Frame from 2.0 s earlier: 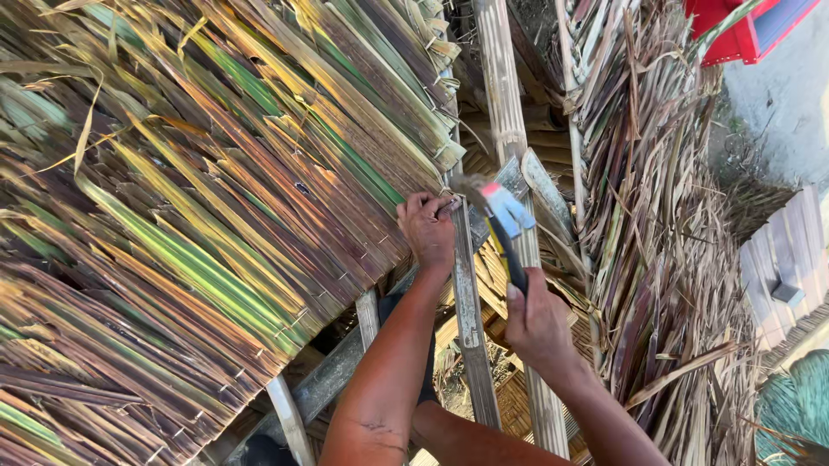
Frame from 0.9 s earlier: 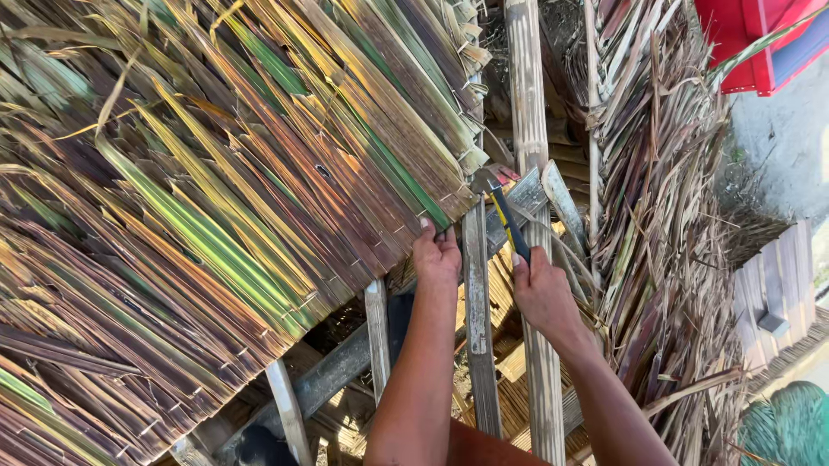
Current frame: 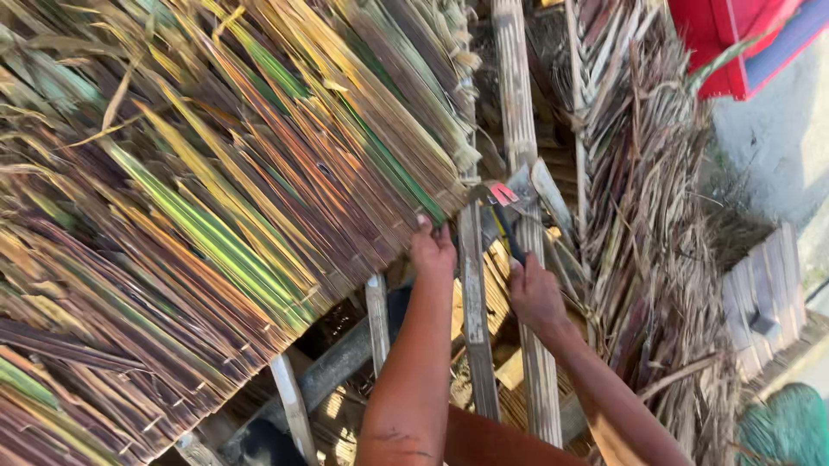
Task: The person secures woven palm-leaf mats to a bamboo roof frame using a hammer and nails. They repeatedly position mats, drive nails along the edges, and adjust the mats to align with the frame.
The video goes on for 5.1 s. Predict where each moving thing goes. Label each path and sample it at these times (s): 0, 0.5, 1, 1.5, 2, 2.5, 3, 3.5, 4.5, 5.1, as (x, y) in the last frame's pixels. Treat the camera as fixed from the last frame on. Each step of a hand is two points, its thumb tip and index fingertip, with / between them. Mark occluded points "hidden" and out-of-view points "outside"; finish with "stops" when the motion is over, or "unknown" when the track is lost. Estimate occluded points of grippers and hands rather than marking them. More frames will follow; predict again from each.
claw hammer with yellow and black handle: (501, 223) (429, 230) outside outside outside (282, 376) (297, 359) (280, 376) (283, 366) (311, 431)
left hand: (425, 217)/(427, 214) (405, 244)/(412, 242) outside outside outside (235, 350)/(233, 339) (265, 340)/(264, 336) (260, 343)/(265, 338) (251, 329)/(252, 329) (250, 334)/(253, 326)
right hand: (519, 259)/(524, 262) (457, 272)/(468, 274) outside outside outside (317, 407)/(339, 397) (327, 393)/(348, 383) (300, 416)/(318, 403) (312, 404)/(332, 393) outside/(294, 443)

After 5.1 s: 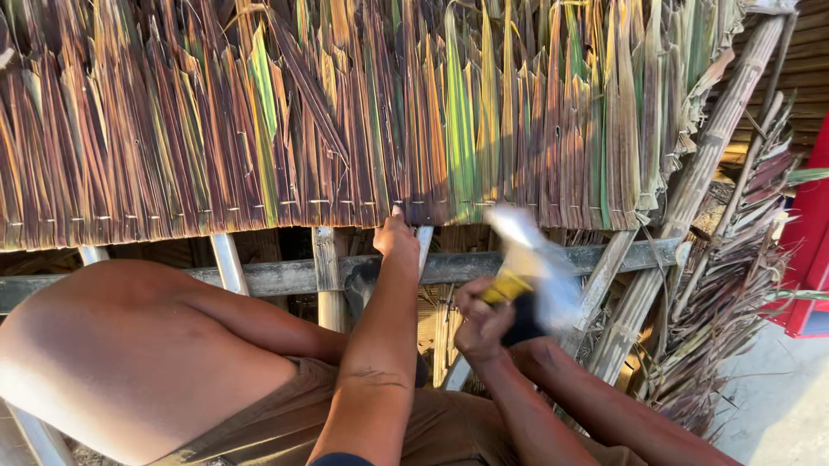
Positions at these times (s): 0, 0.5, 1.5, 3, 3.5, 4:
claw hammer with yellow and black handle: (508, 282) (451, 245) outside (223, 162) (259, 228) (236, 231)
left hand: (388, 208)/(386, 206) (391, 209)/(391, 210) outside (141, 298)/(140, 288) (208, 225)/(202, 217) (221, 222)/(219, 218)
right hand: (467, 292)/(467, 286) (451, 271)/(461, 278) outside (305, 245)/(322, 244) (289, 251)/(306, 246) (268, 251)/(288, 251)

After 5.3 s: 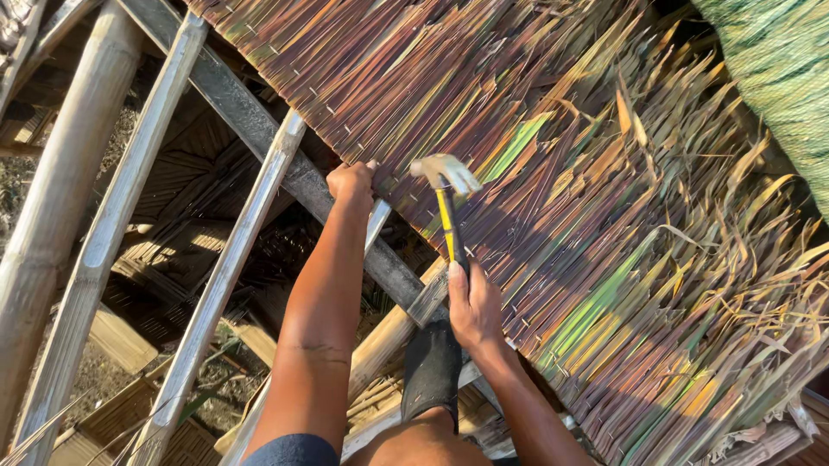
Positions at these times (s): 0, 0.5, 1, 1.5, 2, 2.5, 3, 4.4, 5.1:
claw hammer with yellow and black handle: (448, 220) (472, 262) (422, 221) (472, 233) (468, 211) (426, 203) (268, 205) outside outside
left hand: (370, 164)/(355, 164) (369, 159)/(348, 161) (372, 162)/(357, 165) (375, 163)/(360, 169) (371, 168)/(353, 172) (356, 172)/(340, 154) (246, 260)/(236, 239) (262, 267)/(249, 244) (73, 458)/(78, 424)
right hand: (456, 270)/(456, 277) (452, 273)/(448, 264) (431, 258)/(439, 259) (481, 262)/(491, 277) (487, 242)/(493, 262) (444, 231)/(458, 251) (297, 221)/(337, 224) (55, 107)/(81, 60) outside

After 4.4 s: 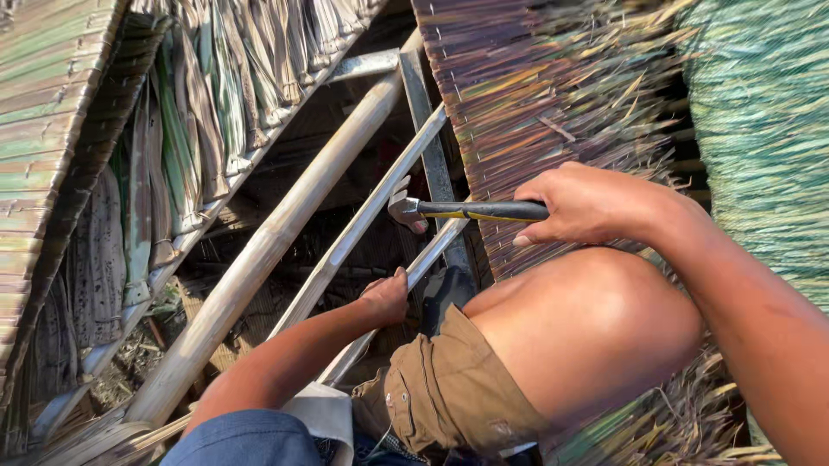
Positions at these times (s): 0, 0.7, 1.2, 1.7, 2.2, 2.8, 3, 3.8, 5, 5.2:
claw hammer with yellow and black handle: (466, 210) (284, 381) (306, 383) (334, 357) (336, 346) (577, 49) (502, 100) (486, 121) (498, 140) (478, 117)
left hand: (408, 304)/(398, 280) (310, 413)/(315, 387) (295, 405)/(301, 398) (313, 393)/(323, 369) (326, 435)/(330, 419) (453, 97)/(444, 111) (449, 79)/(446, 78) (451, 102)/(453, 101) (433, 82)/(424, 81) (431, 83)/(424, 82)
right hand: (524, 239)/(543, 221) (335, 436)/(355, 412) (351, 440)/(367, 410) (373, 420)/(381, 385) (374, 405)/(397, 383) (587, 107)/(578, 136) (501, 132)/(503, 153) (482, 146)/(480, 163) (494, 169)/(489, 186) (482, 137)/(479, 153)

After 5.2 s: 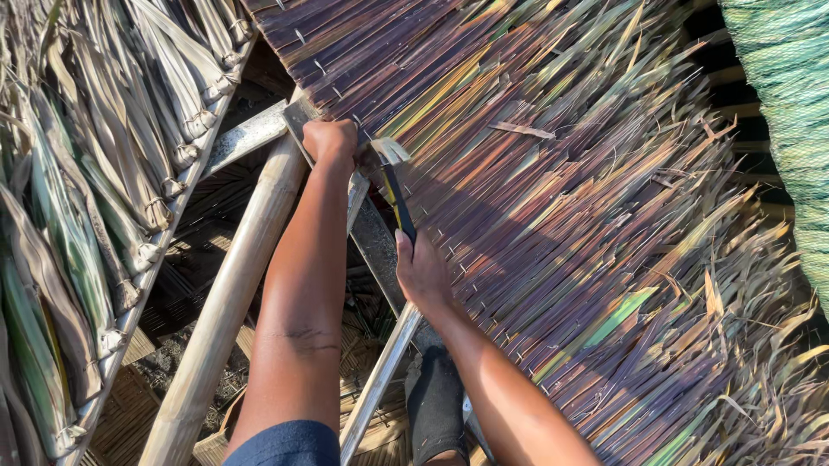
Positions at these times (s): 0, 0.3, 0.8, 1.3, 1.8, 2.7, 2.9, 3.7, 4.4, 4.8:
claw hammer with yellow and black handle: (396, 197) (486, 207) (526, 195) (399, 201) (440, 229) outside outside hidden outside outside
left hand: (344, 135)/(336, 135) (350, 127)/(335, 124) (334, 172)/(333, 159) (313, 325)/(308, 269) (314, 317)/(304, 261) outside outside unknown
right hand: (404, 228)/(412, 239) (444, 244)/(432, 247) (480, 259)/(457, 254) (404, 246)/(410, 260) (456, 266)/(474, 279) outside outside unknown

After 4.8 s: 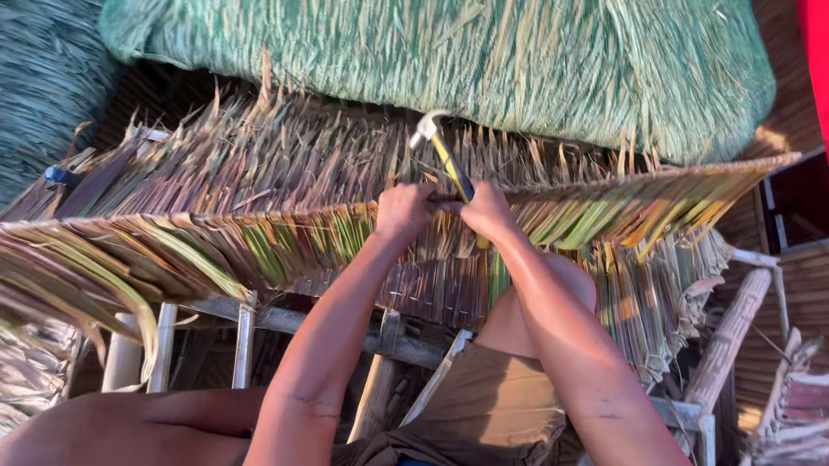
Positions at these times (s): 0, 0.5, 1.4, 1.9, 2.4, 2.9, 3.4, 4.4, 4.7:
claw hammer with yellow and black handle: (448, 162) (482, 150) (521, 142) (472, 187) (531, 223) (505, 225) (414, 266) (506, 262) (590, 283)
green and brown palm-leaf mat: (395, 233) (369, 232) (502, 150) (554, 62) (401, 91) (382, 235) (364, 227) (392, 241) (418, 248)
left hand: (429, 207)/(430, 200) (283, 236)/(268, 207) (471, 77)/(447, 91) (457, 7)/(449, 40) (412, 141)/(409, 137) (418, 285)/(419, 282) (424, 273)/(434, 276) (409, 301)/(409, 304) (400, 317)/(395, 321)
right hand: (444, 202)/(459, 201) (480, 196)/(494, 193) (494, 179)/(499, 189) (437, 228)/(471, 197) (530, 252)/(541, 228) (503, 264)/(520, 255) (423, 302)/(430, 279) (508, 289)/(526, 300) (607, 315)/(615, 320)

